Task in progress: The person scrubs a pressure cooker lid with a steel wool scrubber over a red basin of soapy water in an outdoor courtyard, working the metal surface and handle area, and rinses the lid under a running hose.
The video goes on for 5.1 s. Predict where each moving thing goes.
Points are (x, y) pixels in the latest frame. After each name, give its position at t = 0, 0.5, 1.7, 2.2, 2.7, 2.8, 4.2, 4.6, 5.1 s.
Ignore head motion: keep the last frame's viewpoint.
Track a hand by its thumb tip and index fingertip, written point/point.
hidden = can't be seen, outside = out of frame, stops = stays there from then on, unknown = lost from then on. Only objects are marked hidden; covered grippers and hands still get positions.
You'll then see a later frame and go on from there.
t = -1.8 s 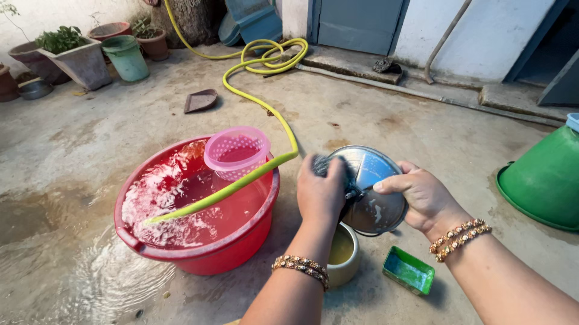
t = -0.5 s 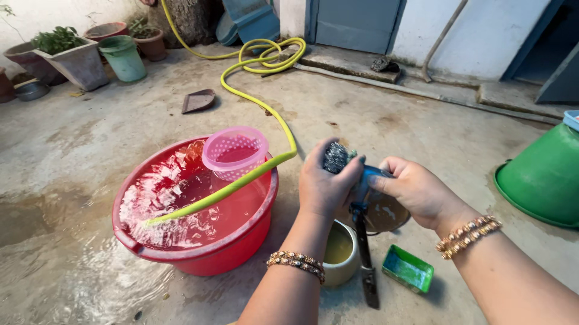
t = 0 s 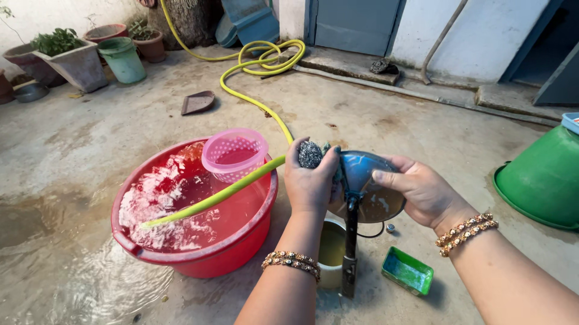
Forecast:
steel pressure cooker lid with black handle: (365, 187) (364, 181) (361, 193) (365, 202) (365, 176) (366, 194) (359, 177) (365, 198) (372, 191)
steel wool scrubber with green pad: (313, 155) (304, 158) (321, 156) (350, 172) (320, 168) (333, 163) (317, 167) (339, 156) (338, 165)
left hand: (336, 150)/(310, 140) (316, 144)/(297, 144) (337, 152)/(319, 142) (370, 190)/(358, 152) (335, 159)/(316, 155) (354, 167)/(334, 146) (330, 153)/(305, 153) (361, 157)/(336, 137) (358, 164)/(337, 146)
right hand: (379, 175)/(364, 164) (379, 181)/(360, 165) (375, 192)/(358, 173) (378, 200)/(357, 175) (380, 183)/(364, 162) (382, 196)/(364, 174) (374, 185)/(364, 158) (379, 200)/(358, 176) (391, 200)/(367, 176)

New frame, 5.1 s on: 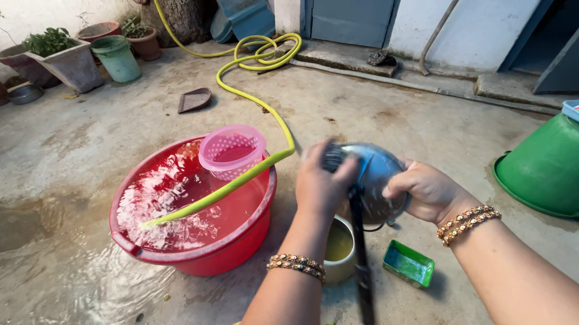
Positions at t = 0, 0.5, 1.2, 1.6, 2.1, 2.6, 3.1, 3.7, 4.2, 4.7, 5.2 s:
steel pressure cooker lid with black handle: (368, 184) (365, 164) (361, 169) (366, 202) (363, 175) (363, 173) (373, 160) (370, 165) (362, 172) (359, 185) (362, 178)
steel wool scrubber with green pad: (334, 159) (316, 163) (312, 164) (346, 169) (320, 169) (320, 162) (335, 149) (323, 146) (315, 140) (335, 151) (332, 151)
left hand: (354, 158)/(332, 139) (325, 147)/(316, 150) (323, 151)/(309, 148) (365, 184)/(347, 155) (330, 155)/(315, 152) (316, 154)/(306, 140) (340, 175)/(320, 127) (337, 155)/(327, 139) (326, 145)/(316, 139) (349, 165)/(335, 143) (348, 160)/(340, 142)
right hand: (388, 193)/(364, 170) (387, 177)/(369, 148) (384, 182)/(366, 153) (387, 204)/(360, 181) (382, 189)/(360, 162) (387, 186)/(365, 161) (399, 170)/(371, 142) (394, 176)/(369, 149) (383, 180)/(362, 157) (377, 193)/(352, 164) (382, 189)/(356, 159)

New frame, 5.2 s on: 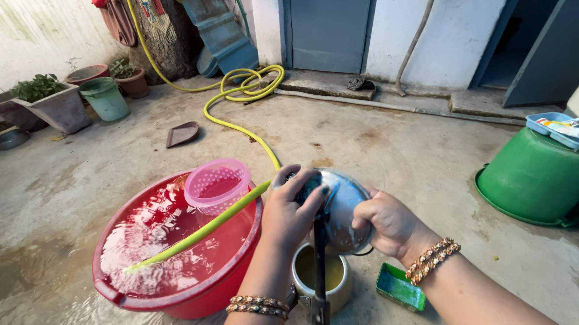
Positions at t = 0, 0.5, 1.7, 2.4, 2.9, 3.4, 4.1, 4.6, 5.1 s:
steel pressure cooker lid with black handle: (336, 211) (335, 211) (340, 197) (336, 216) (343, 229) (330, 190) (337, 188) (327, 192) (319, 188)
steel wool scrubber with green pad: (306, 186) (302, 188) (300, 190) (287, 190) (332, 199) (285, 197) (301, 176) (292, 175) (285, 180)
left hand: (321, 194)/(313, 177) (307, 186)/(304, 171) (308, 185)/(297, 177) (295, 183)/(279, 178) (343, 211)/(335, 184) (294, 185)/(283, 182) (305, 178)/(292, 159) (292, 177)/(286, 163) (289, 180)/(281, 168)
right hand: (355, 221)/(329, 193) (358, 225)/(336, 201) (363, 212)/(341, 181) (362, 224)/(332, 196) (366, 229)/(332, 201) (333, 208)/(325, 198) (350, 184)/(330, 183) (341, 187)/(320, 188) (333, 180)/(313, 182)

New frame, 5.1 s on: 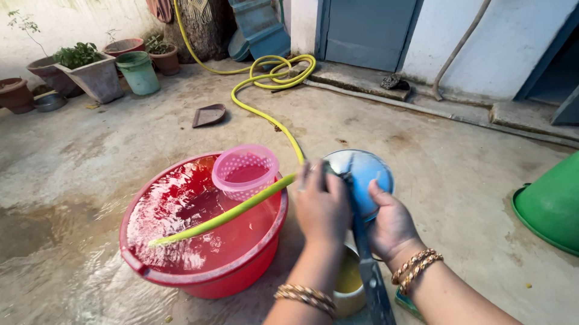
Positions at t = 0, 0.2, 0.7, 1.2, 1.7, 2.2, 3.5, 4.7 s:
steel pressure cooker lid with black handle: (356, 186) (361, 178) (361, 181) (365, 182) (363, 181) (363, 178) (360, 183) (368, 184)
steel wool scrubber with green pad: (326, 173) (334, 173) (341, 181) (347, 189) (344, 186) (346, 186) (349, 190) (356, 225)
left hand: (331, 174)/(322, 160) (348, 179)/(339, 162) (349, 185)/(336, 170) (358, 194)/(340, 178) (350, 187)/(336, 176) (359, 187)/(356, 180) (362, 197)/(367, 187) (366, 204)/(372, 194)
right hand: (373, 179)/(350, 179) (379, 175)/(354, 175) (378, 180)/(355, 180) (383, 180)/(363, 180) (379, 180)/(362, 178) (382, 177)/(370, 174) (382, 182)/(368, 182) (387, 180)/(372, 181)

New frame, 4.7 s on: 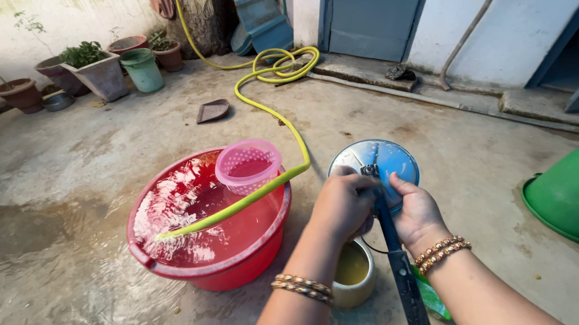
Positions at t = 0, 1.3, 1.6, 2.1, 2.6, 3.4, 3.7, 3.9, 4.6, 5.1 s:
steel pressure cooker lid with black handle: (374, 178) (371, 182) (369, 181) (369, 180) (390, 171) (362, 206) (366, 193) (367, 192) (369, 204) (374, 190)
steel wool scrubber with green pad: (361, 219) (349, 241) (356, 205) (358, 207) (366, 247) (351, 181) (324, 169) (325, 185) (337, 170) (340, 173)
left hand: (371, 197)/(376, 188) (375, 219)/(384, 208) (363, 189)/(365, 181) (364, 187)/(367, 180) (400, 224)/(406, 213) (366, 185)/(356, 153) (335, 161)/(316, 152) (326, 172)/(317, 173) (354, 168)/(334, 155) (352, 173)/(333, 160)
right hand: (393, 173)/(377, 174) (391, 177)/(374, 178) (389, 177)/(374, 176) (389, 176)/(372, 176) (415, 168)/(393, 168) (374, 210)/(360, 200) (381, 188)/(370, 177) (385, 186)/(381, 179) (382, 194)/(374, 179) (383, 194)/(378, 179)

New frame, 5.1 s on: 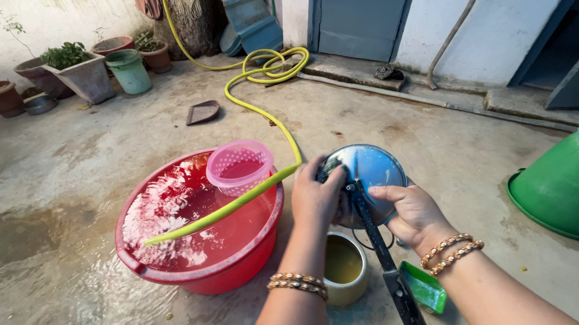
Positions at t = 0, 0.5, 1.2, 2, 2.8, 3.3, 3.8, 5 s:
steel pressure cooker lid with black handle: (364, 186) (363, 190) (352, 210) (353, 207) (358, 188) (356, 189) (365, 162) (363, 182)
steel wool scrubber with green pad: (330, 170) (323, 165) (349, 177) (346, 180) (344, 166) (338, 161) (314, 162) (321, 169)
left hand: (341, 169)/(324, 157) (336, 161)/(311, 148) (363, 188)/(357, 159) (359, 198)/(353, 167) (356, 181)/(345, 145) (352, 166)/(338, 142) (327, 155)/(307, 141) (332, 160)/(306, 150)
right hand: (373, 189)/(367, 175) (376, 184)/(368, 175) (359, 206)/(350, 188) (363, 208)/(352, 194) (368, 201)/(358, 185) (367, 188)/(362, 168) (379, 179)/(366, 163) (381, 189)/(380, 171)

